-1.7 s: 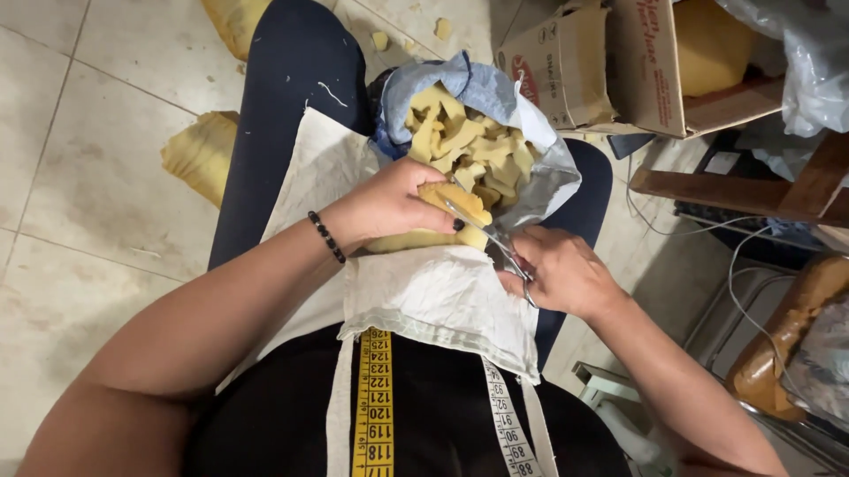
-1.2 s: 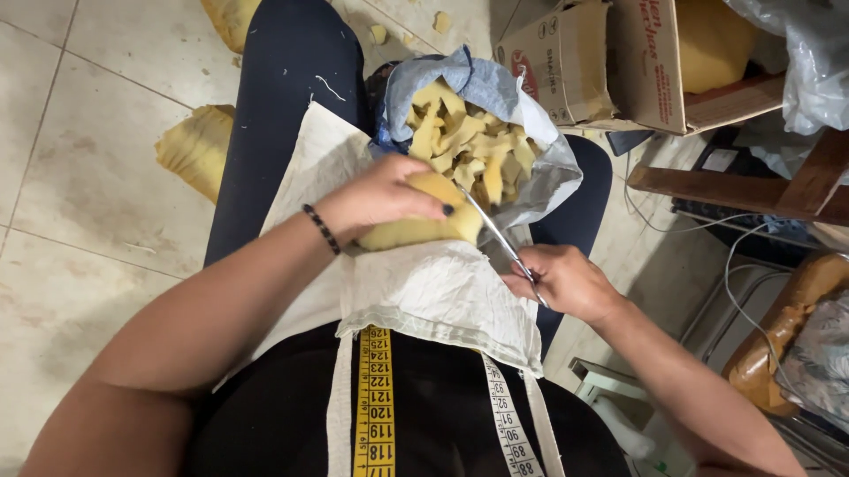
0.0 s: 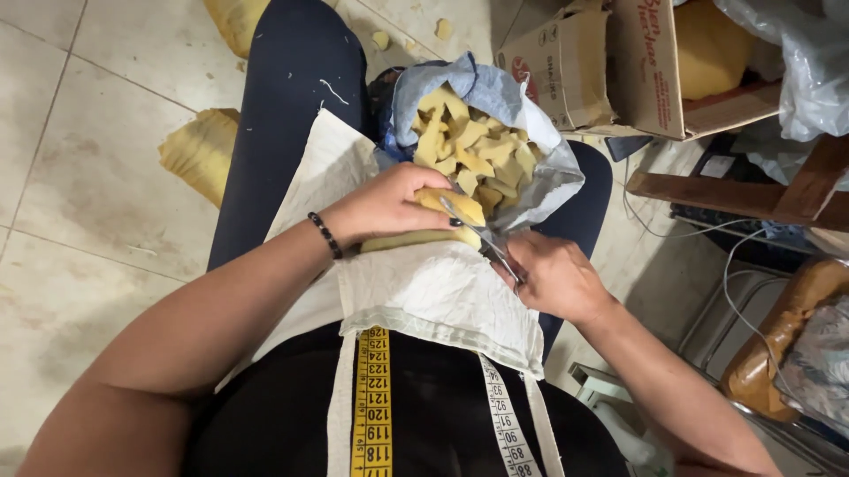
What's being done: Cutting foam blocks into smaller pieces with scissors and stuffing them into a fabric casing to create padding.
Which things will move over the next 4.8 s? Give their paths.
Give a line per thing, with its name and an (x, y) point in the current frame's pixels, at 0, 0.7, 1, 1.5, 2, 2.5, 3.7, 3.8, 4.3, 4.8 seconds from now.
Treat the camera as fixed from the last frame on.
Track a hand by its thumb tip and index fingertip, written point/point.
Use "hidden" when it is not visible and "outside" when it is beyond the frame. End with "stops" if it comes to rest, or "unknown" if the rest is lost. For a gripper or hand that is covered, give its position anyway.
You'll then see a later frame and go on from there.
yellow foam block: (432, 220) (436, 222) (449, 222) (439, 214) (432, 213) (436, 217) (443, 218) (444, 218) (454, 222) (443, 218)
metal scissors: (490, 245) (492, 248) (484, 247) (508, 235) (500, 231) (493, 233) (500, 241) (494, 240) (484, 236) (512, 236)
left hand: (454, 229)/(457, 207) (457, 228)/(455, 210) (455, 232)/(459, 214) (460, 222)/(468, 181) (447, 211)/(450, 184) (452, 217)/(461, 190) (453, 222)/(459, 206) (450, 228)/(457, 210) (466, 234)/(454, 224) (460, 218)/(453, 199)
right hand: (494, 271)/(515, 268) (500, 280)/(518, 276) (505, 282)/(506, 260) (518, 282)/(535, 279) (539, 278)/(532, 242) (512, 265)/(516, 256) (535, 274)/(530, 248) (532, 264)/(518, 239) (520, 249)/(509, 236) (512, 267)/(524, 264)

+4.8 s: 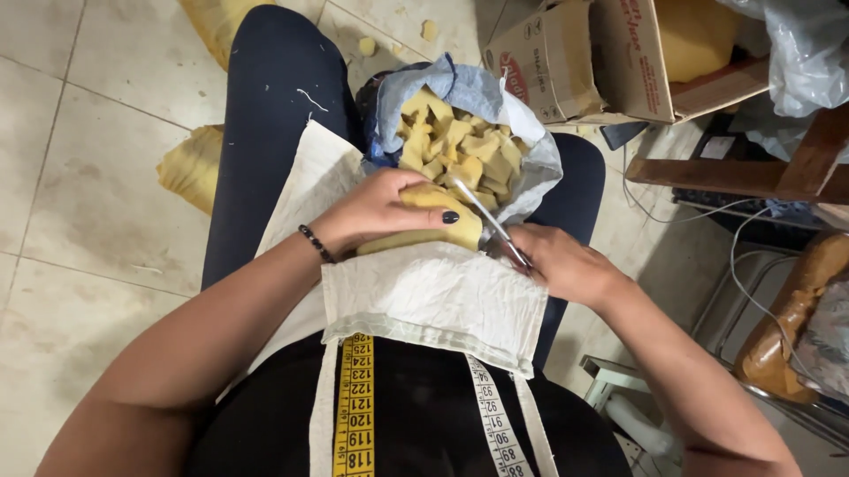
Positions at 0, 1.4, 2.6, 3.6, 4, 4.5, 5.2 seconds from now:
yellow foam block: (428, 219) (419, 220) (421, 217) (421, 212) (417, 216) (426, 219) (309, 104)
metal scissors: (500, 232) (474, 237) (472, 232) (492, 238) (471, 226) (473, 231) (530, 180)
left hand: (444, 217)/(438, 199) (442, 223)/(435, 203) (437, 223)/(437, 206) (429, 222)/(432, 189) (415, 215)/(433, 193) (435, 220)/(439, 188) (274, 64)/(267, 29)
right hand: (502, 263)/(514, 259) (497, 270)/(501, 262) (495, 261)/(499, 248) (515, 276)/(524, 251) (497, 231)/(496, 222) (489, 257)/(497, 249) (503, 208)/(516, 180)

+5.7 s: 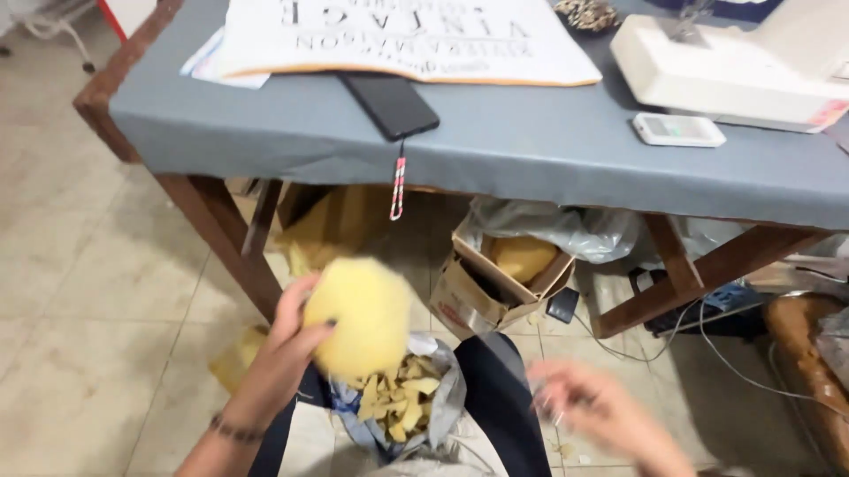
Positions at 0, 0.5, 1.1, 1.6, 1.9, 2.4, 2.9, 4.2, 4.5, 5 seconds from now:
blue and grey fabric casing: (401, 397) (401, 397) (406, 403) (409, 408) (410, 403) (398, 410) (397, 408) (397, 400) (394, 407) (385, 405)
left hand: (331, 328)/(327, 281) (426, 262)/(414, 275) (419, 411)/(437, 384) (425, 440)/(433, 430) (385, 434)/(400, 409) (374, 443)/(394, 398) (373, 427)/(389, 405) outside/(407, 472) outside (394, 458)/(388, 463)
right hand: (550, 408)/(528, 377) (538, 252)/(553, 245) (456, 406)/(473, 376) (479, 386)/(473, 386) (486, 380)/(483, 374) (408, 410)/(406, 412) (414, 417)/(414, 416) (415, 426)/(403, 436) (386, 370)/(383, 334) (392, 396)/(382, 388)

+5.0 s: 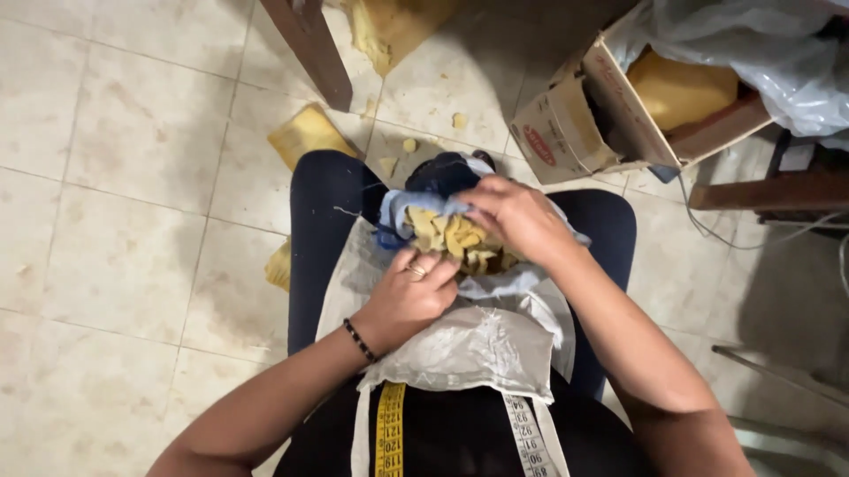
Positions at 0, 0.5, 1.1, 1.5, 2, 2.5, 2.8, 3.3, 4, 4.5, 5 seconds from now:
blue and grey fabric casing: (458, 225) (469, 213) (480, 224) (483, 232) (480, 229) (470, 223) (469, 221) (467, 196) (305, 236) (330, 299) (487, 268)
left hand: (458, 287)/(450, 288) (458, 215)/(452, 210) (439, 219)/(445, 198) (454, 241)/(484, 240) (457, 269)/(459, 206) (462, 220)/(457, 221) (452, 235)/(451, 213) (512, 231)/(546, 2) (417, 71)/(422, 17) (137, 284)/(126, 251) (509, 247)/(477, 197)
right hand: (468, 217)/(458, 204) (494, 263)/(495, 189) (523, 276)/(533, 267) (508, 221)/(492, 196) (506, 235)/(494, 231) (466, 289)/(484, 200) (505, 227)/(492, 212) (567, 139)/(555, 136) (591, 78)/(568, 49) (529, 216)/(533, 206) (465, 320)/(496, 223)

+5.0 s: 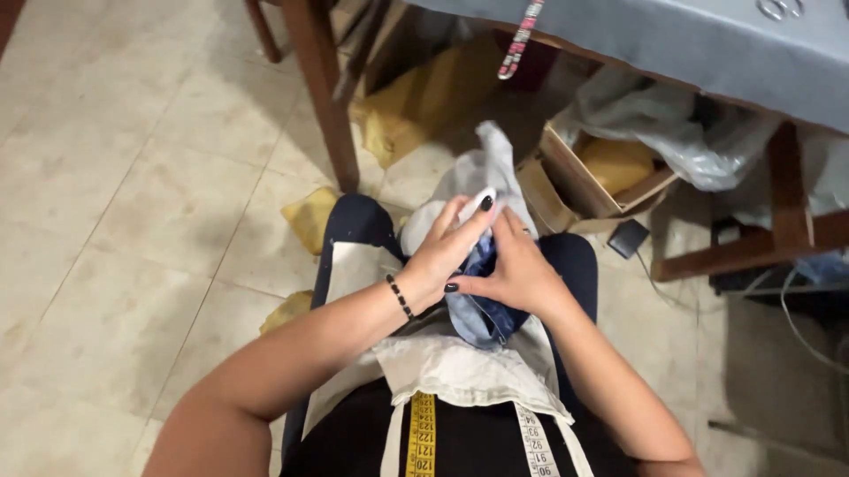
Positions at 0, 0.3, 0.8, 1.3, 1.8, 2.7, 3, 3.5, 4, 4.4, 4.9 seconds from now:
blue and grey fabric casing: (475, 238) (498, 236) (479, 258) (468, 258) (484, 260) (501, 274) (500, 268) (492, 246) (479, 245) (484, 243) (478, 237)
left hand: (490, 201)/(466, 192) (449, 249)/(455, 221) (410, 293)/(388, 296) (445, 232)/(463, 212) (521, 300)/(530, 266) (514, 250)/(506, 258) (513, 279)/(508, 285) (519, 326)/(503, 278) (457, 299)/(445, 306) (456, 286)/(451, 300) (460, 314)/(456, 276)
right hand: (459, 288)/(481, 208) (563, 246)/(568, 225) (524, 266)/(512, 203) (519, 333)/(485, 326) (530, 375)/(524, 375) (543, 363)/(536, 339) (533, 320)/(526, 315) (528, 286)/(541, 282) (527, 284)/(544, 292) (494, 308)/(495, 268) (495, 303)/(496, 300)

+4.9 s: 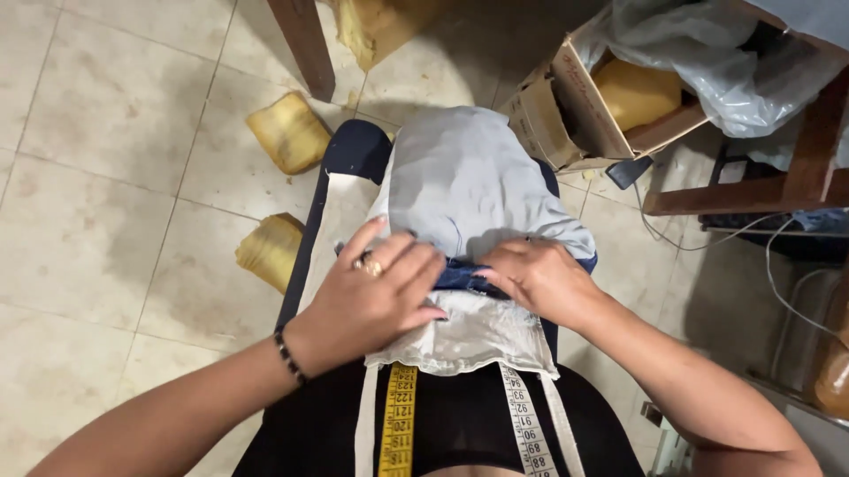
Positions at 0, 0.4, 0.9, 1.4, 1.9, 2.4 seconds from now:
blue and grey fabric casing: (467, 201) (461, 199) (458, 199) (467, 198) (458, 198) (367, 166)
left hand: (440, 298)/(437, 255) (405, 247)/(392, 259) (457, 273)/(441, 258) (445, 268)/(422, 277) (493, 279)/(480, 229) (203, 132)/(210, 129)
right hand: (480, 274)/(481, 269) (478, 266)/(488, 273) (470, 247)/(484, 261) (512, 273)/(519, 278) (500, 228)/(508, 248) (661, 133)/(662, 86)

